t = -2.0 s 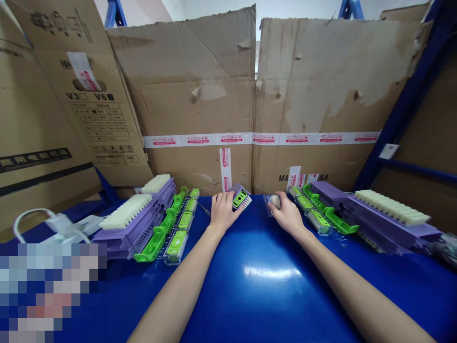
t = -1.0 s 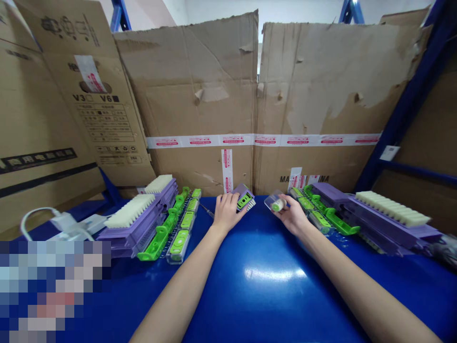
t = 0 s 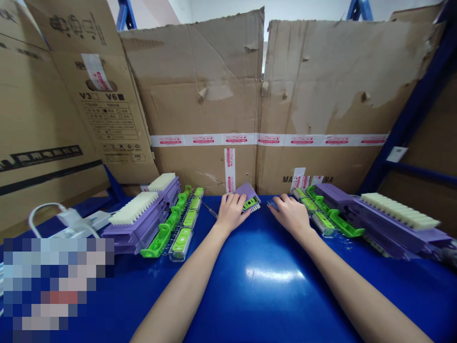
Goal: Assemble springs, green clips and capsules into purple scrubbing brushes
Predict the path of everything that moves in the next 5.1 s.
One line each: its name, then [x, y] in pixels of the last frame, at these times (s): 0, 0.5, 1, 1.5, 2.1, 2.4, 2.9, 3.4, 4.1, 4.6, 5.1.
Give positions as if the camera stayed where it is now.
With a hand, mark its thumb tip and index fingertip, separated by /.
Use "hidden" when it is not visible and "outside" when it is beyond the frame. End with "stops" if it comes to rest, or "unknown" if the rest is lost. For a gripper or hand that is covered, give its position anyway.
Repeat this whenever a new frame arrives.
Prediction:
purple scrubbing brush with green clip: [247, 197] [248, 197] [248, 197] [252, 195] [249, 193] [250, 193] [247, 194] [246, 194] [247, 194] [252, 194] [259, 198]
white roller with green ends: [273, 219] [269, 227] [262, 221] [249, 209] hidden hidden hidden hidden hidden [258, 205] [243, 194]
left hand: [251, 208]/[246, 197] [250, 208]/[248, 197] [250, 208]/[247, 197] [246, 206]/[249, 196] [253, 210]/[251, 203] [251, 209]/[253, 203] [251, 209]/[252, 200] [253, 210]/[252, 203] [252, 209]/[255, 200] [249, 207]/[252, 202] [248, 203]/[244, 199]
right hand: [270, 205]/[275, 203] [262, 200]/[260, 210] [261, 208]/[259, 212] [254, 216]/[245, 208] [257, 212]/[249, 200] [258, 214]/[247, 202] [260, 214]/[251, 202] [259, 213]/[248, 202] [261, 213]/[251, 201] [258, 212]/[265, 187] [264, 210]/[266, 187]

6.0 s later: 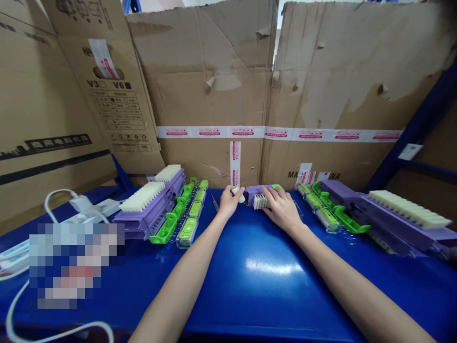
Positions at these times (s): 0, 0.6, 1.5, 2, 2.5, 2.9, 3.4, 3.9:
left hand: [243, 188]/[238, 190] [239, 188]/[238, 188] [241, 196]/[243, 186] [241, 198]/[244, 189] [244, 199]/[244, 187] [244, 197]/[245, 188] [249, 200]/[248, 196] [235, 181]/[227, 179]

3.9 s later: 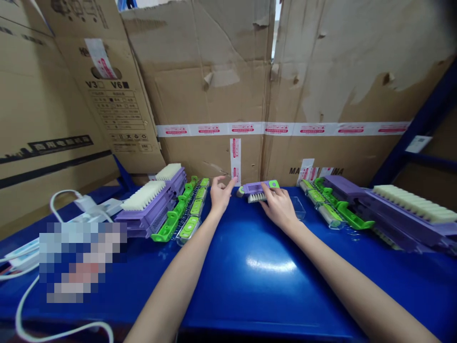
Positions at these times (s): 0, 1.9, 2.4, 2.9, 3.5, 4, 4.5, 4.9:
purple scrubbing brush with green clip: [259, 190] [260, 189] [260, 188] [261, 190] [261, 190] [258, 186] [246, 185] [238, 183]
white roller with green ends: [241, 191] [243, 192] [242, 191] [244, 193] [244, 193] [242, 188] [235, 173] [236, 172]
clear plastic cover: [298, 207] [298, 207] [298, 207] [298, 207] [285, 201] [277, 198] [280, 193] [279, 194]
left hand: [236, 179]/[227, 177] [247, 199]/[247, 191] [247, 199]/[247, 190] [247, 199]/[246, 191] [247, 199]/[247, 191] [247, 194]/[243, 188] [237, 182]/[229, 170] [235, 182]/[230, 171]

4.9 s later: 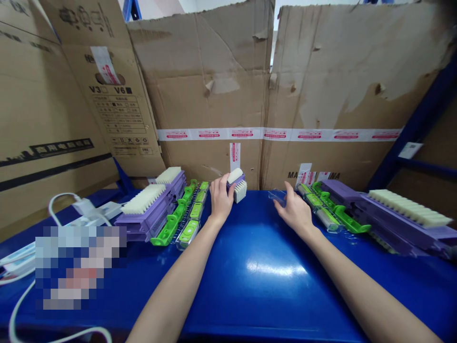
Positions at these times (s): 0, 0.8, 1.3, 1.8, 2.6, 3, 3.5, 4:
purple scrubbing brush with green clip: [238, 187] [236, 193] [235, 196] [236, 197] [237, 201] [237, 204] stops
white roller with green ends: [235, 175] [256, 198] [255, 199] [257, 198] [260, 201] [261, 207] stops
clear plastic cover: [277, 197] [270, 198] [272, 199] [273, 199] [268, 206] stops
left hand: [234, 185]/[230, 175] [253, 205]/[255, 193] [255, 213]/[251, 189] [254, 210]/[254, 192] [256, 216]/[253, 188] [260, 217]/[256, 195] [258, 216]/[258, 197] [262, 219]/[259, 197]
right hand: [277, 199]/[286, 182] [270, 197]/[279, 190] [276, 194]/[285, 189] [277, 194]/[285, 189] [268, 200]/[276, 190] [265, 203]/[271, 189] [265, 202]/[272, 187] [265, 200]/[273, 184]

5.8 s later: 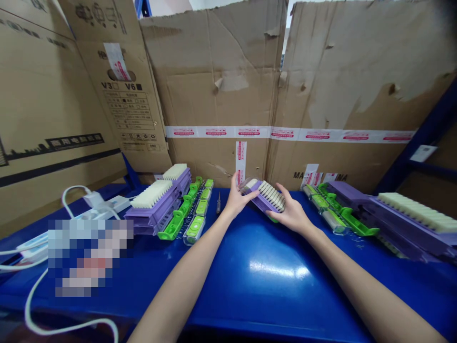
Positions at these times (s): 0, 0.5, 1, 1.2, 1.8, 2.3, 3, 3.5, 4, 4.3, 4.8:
clear plastic cover: [247, 185] [247, 188] [247, 186] [247, 186] [246, 191] hidden hidden hidden [247, 185] [238, 191] [242, 190]
left hand: [259, 193]/[243, 172] [258, 195]/[251, 182] [248, 186]/[248, 183] [248, 184]/[249, 184] [247, 186]/[250, 188] [248, 188]/[248, 187] [261, 197]/[254, 184] [262, 197]/[252, 182] [261, 194]/[246, 178] [248, 187]/[239, 186] [252, 190]/[238, 182]
right hand: [267, 212]/[276, 184] [270, 213]/[275, 185] [268, 213]/[273, 186] [268, 213]/[274, 186] [266, 211]/[277, 185] [274, 199]/[278, 188] [266, 206]/[279, 188] [279, 193]/[284, 189] [287, 192]/[278, 195] [283, 195]/[281, 195] [292, 192]/[293, 185]

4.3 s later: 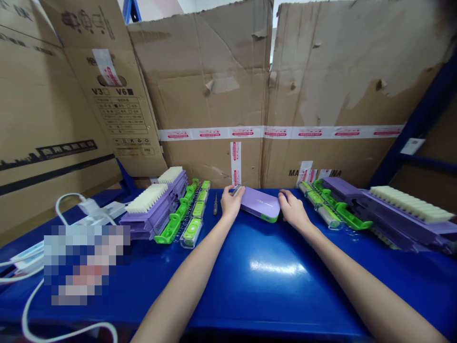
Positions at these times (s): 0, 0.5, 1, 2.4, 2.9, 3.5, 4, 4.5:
purple scrubbing brush with green clip: [260, 204] [261, 200] hidden [266, 198] [266, 198] [257, 194] [256, 194] [253, 194]
white roller with green ends: [245, 186] [246, 186] hidden [254, 183] [255, 183] [247, 181] hidden hidden
clear plastic cover: [234, 191] [239, 190] hidden [250, 184] [251, 184] [243, 182] hidden hidden
purple scrubbing brush body: [342, 188] [342, 188] [342, 188] hidden [336, 179] [280, 188] [276, 190] [276, 190]
right hand: [279, 194]/[277, 193] [288, 190]/[289, 184] [306, 176]/[311, 173] unknown

